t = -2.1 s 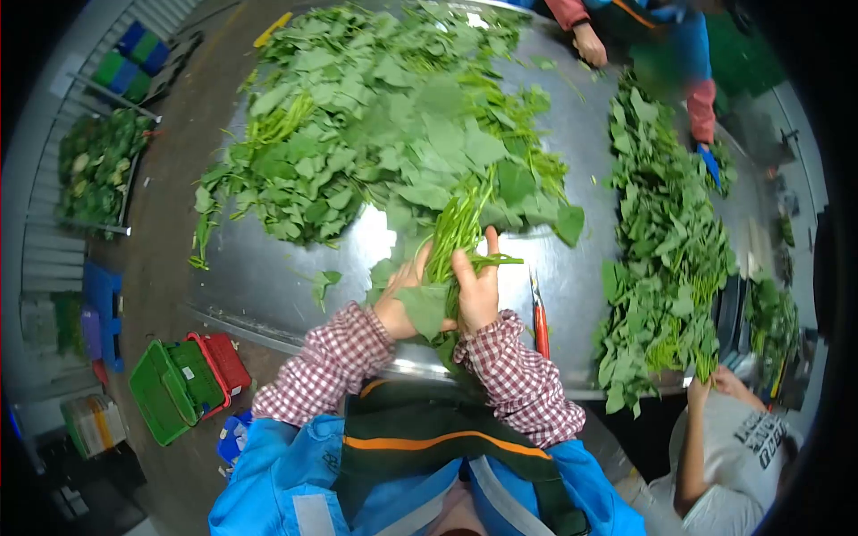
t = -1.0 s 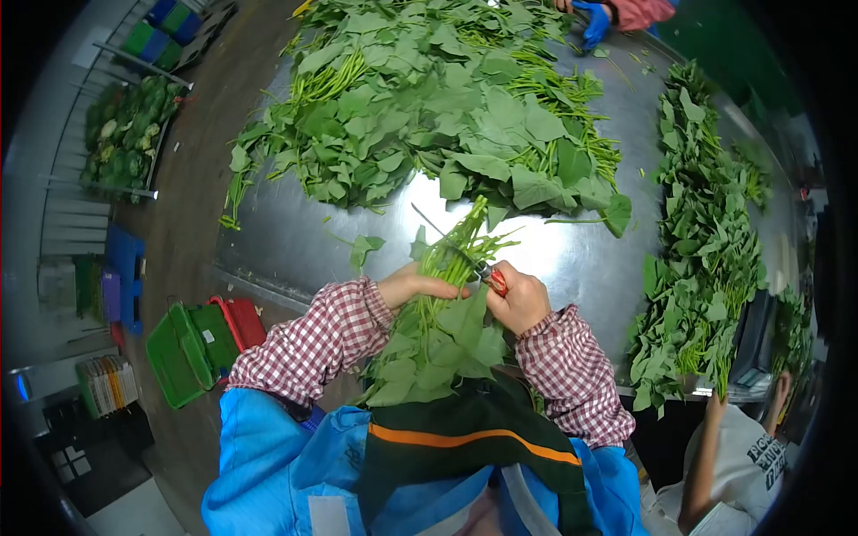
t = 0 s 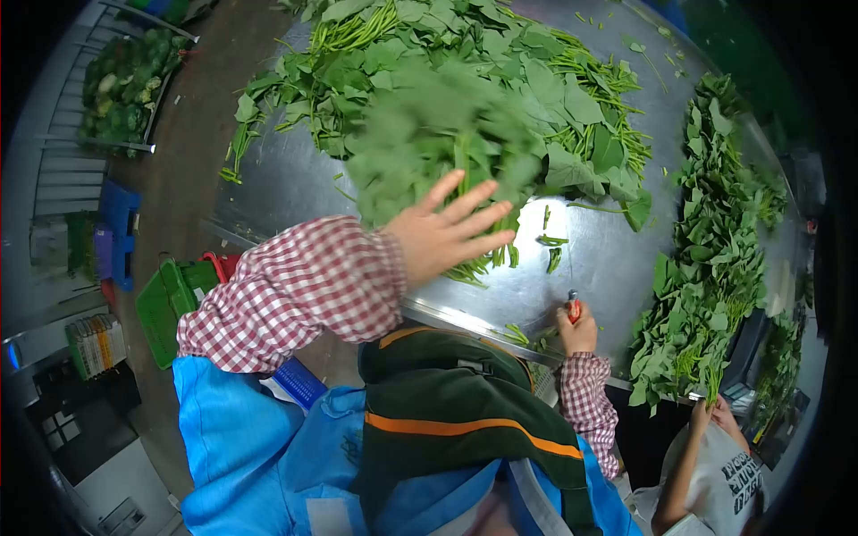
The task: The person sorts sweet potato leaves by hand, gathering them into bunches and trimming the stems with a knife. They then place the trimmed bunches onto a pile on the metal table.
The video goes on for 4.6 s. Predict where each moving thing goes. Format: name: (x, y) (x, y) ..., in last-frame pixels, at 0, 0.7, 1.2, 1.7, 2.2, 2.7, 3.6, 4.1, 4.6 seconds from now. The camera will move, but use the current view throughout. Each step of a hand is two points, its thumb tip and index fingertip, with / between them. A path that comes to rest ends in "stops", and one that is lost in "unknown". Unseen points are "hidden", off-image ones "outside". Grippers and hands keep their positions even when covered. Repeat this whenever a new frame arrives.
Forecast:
knife with red-orange handle: (574, 300) (560, 294) (548, 289) stops
bunch of sweet potato leaves: (442, 154) (447, 183) (447, 183) hidden hidden hidden hidden hidden hidden
bunch of sweet potato leaves: hidden (384, 222) (372, 229) (368, 220) (392, 155) (357, 228) (360, 219) (275, 228) (351, 233)
left hand: (444, 236)/(504, 224) (396, 262)/(397, 247) (378, 265)/(390, 235) (407, 264)/(413, 256) (416, 180)/(406, 164) (374, 250)/(375, 237) (379, 255)/(371, 250) (304, 244)/(312, 226) (395, 251)/(384, 253)
right hand: (562, 311)/(571, 306) (482, 241)/(494, 235) (440, 247)/(432, 245) (416, 287)/(417, 268) (470, 290)/(472, 269) (454, 256)/(470, 245) (442, 297)/(439, 286) (461, 239)/(464, 236) (465, 304)/(456, 294)

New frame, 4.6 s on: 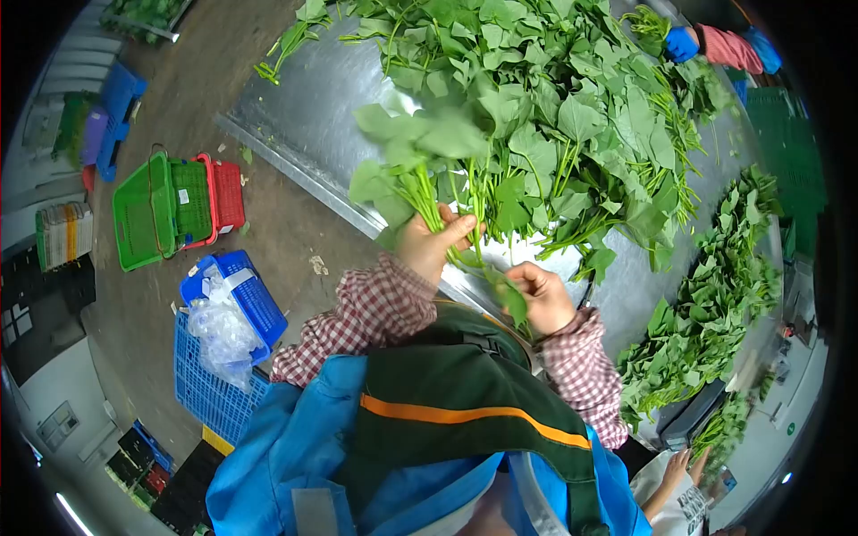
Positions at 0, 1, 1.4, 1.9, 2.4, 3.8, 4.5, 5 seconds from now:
bunch of sweet potato leaves: (418, 177) (429, 167) (453, 182) (454, 183) (442, 182) (409, 179) (420, 175) (383, 166)
left hand: (463, 214)/(448, 211) (468, 219)/(452, 210) (472, 240)/(463, 219) (463, 218)/(464, 210) (473, 241)/(473, 242) (458, 223)/(449, 219) (470, 226)/(464, 220) (417, 194)/(421, 196)
right hand: (508, 290)/(501, 277) (497, 229)/(497, 214) (475, 214)/(481, 217) (482, 227)/(484, 224) (498, 234)/(497, 230) (464, 248)/(480, 238) (473, 236)/(468, 241) (507, 251)/(518, 241)

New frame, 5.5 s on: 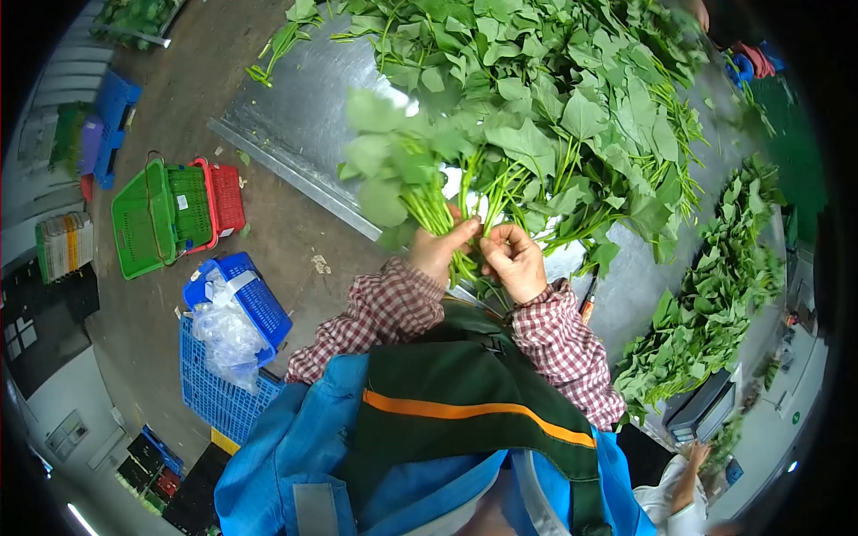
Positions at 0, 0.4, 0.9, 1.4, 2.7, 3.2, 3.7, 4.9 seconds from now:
bunch of sweet potato leaves: (413, 181) (408, 184) (396, 187) (427, 197) (417, 187) (427, 169) (433, 155) (402, 165)
left hand: (472, 229)/(463, 217) (465, 228)/(463, 215) (446, 225)/(442, 215) (470, 229)/(479, 219) (441, 208)/(460, 210) (462, 189)/(478, 199) (512, 229)/(509, 216) (451, 196)/(463, 191)
right hand: (482, 243)/(488, 240) (492, 221)/(487, 218) (552, 231)/(542, 200) (483, 233)/(479, 223) (492, 247)/(492, 232) (540, 215)/(551, 216) (526, 243)/(526, 238) (523, 229)/(508, 221)

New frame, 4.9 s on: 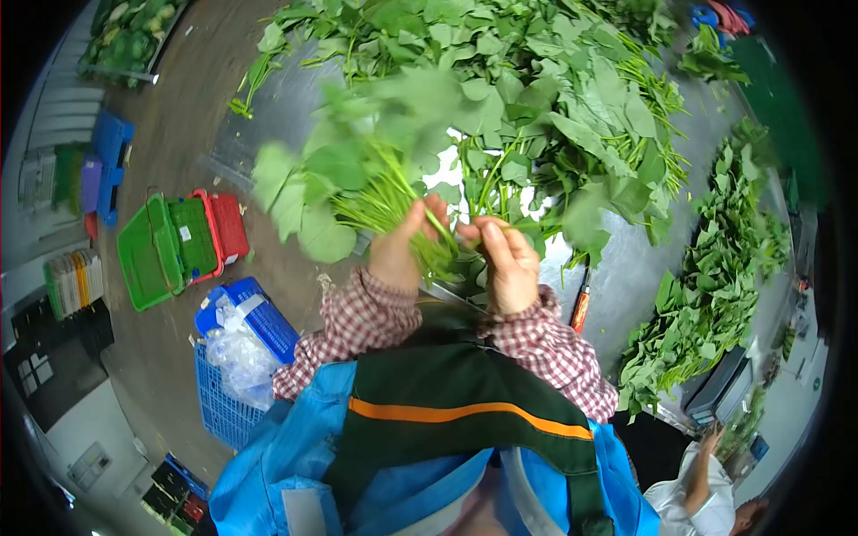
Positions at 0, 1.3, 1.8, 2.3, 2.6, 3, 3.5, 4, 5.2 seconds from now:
bunch of sweet potato leaves: (369, 181) (407, 168) (404, 183) (393, 183) (367, 164) (386, 170) (399, 175) (404, 190) (407, 162)
left hand: (417, 204)/(431, 198) (422, 193)/(440, 181) (477, 243)/(474, 226) (444, 225)/(449, 215) (439, 216)/(434, 195) (462, 220)/(455, 206) (459, 220)/(452, 210) (468, 236)/(468, 225) (468, 229)/(466, 208)
right hand: (490, 228)/(476, 221) (534, 304)/(513, 292) (533, 239)/(544, 237) (549, 286)/(560, 267) (487, 211)/(499, 206) (531, 230)/(531, 227) (489, 216)/(498, 212) (480, 257)/(479, 248) (477, 269)/(478, 256)

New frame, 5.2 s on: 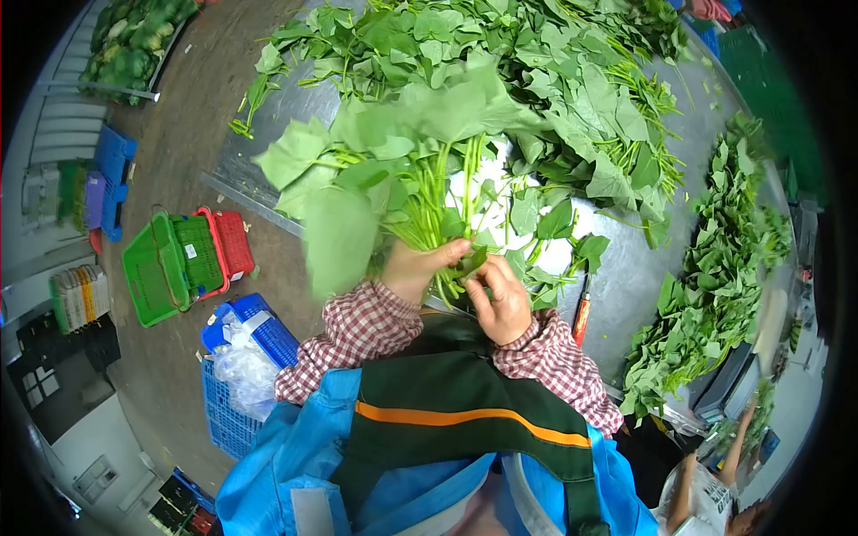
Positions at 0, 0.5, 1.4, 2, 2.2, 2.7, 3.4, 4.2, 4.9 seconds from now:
knife with red-orange handle: (583, 308) (583, 308) (583, 308) (583, 308) (583, 308) (583, 308) (583, 308) (579, 314) (531, 272)
bunch of sweet potato leaves: (402, 181) (295, 163) (404, 147) (614, 303) (622, 344) (778, 450) (752, 379) hidden hidden
left hand: (463, 243)/(461, 223) (334, 229)/(333, 205) (472, 245)/(479, 216) (601, 231)/(620, 252) (634, 207)/(648, 216) (645, 264)/(640, 253) (640, 264)/(641, 253) (513, 315)/(535, 285) (415, 178)/(427, 150)
right hand: (473, 281)/(474, 269) (551, 312)/(558, 291) (452, 288)/(511, 196) (596, 347)/(616, 312) (638, 369)/(656, 339) (775, 429)/(781, 433) (751, 375)/(755, 378) (579, 327)/(596, 290) (540, 288)/(539, 258)

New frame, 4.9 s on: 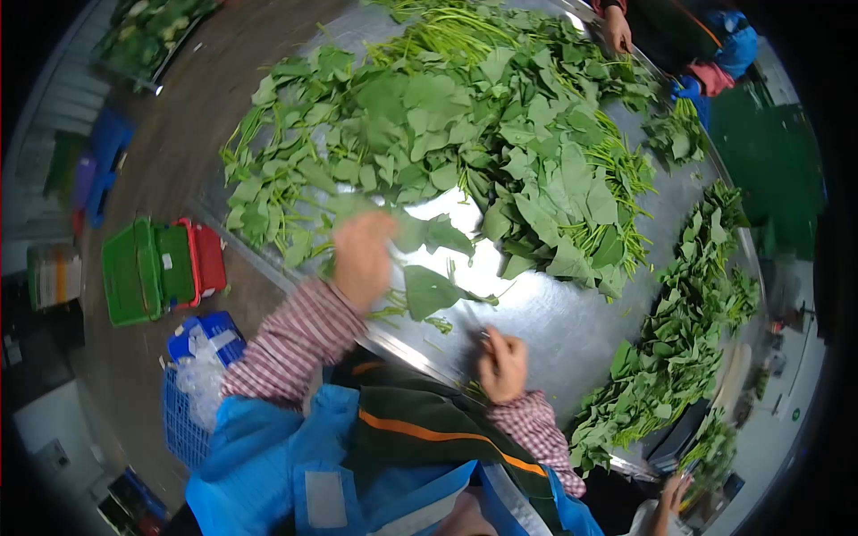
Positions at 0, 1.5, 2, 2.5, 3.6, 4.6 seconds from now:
knife with red-orange handle: (483, 342) (532, 339) (612, 338) hidden (550, 340) (539, 340)
bunch of sweet potato leaves: hidden (627, 181) (648, 178) (601, 164) (441, 393) (402, 379)
left hand: (383, 253)/(397, 229) (622, 205)/(634, 152) (635, 187)/(658, 108) (590, 152)/(586, 109) (451, 394)/(474, 322) (439, 361)/(471, 345)
right hand: (490, 358)/(491, 331) (536, 364)/(540, 349) (618, 308)/(658, 287) (571, 206)/(642, 158) (538, 381)/(550, 353) (548, 362)/(554, 332)

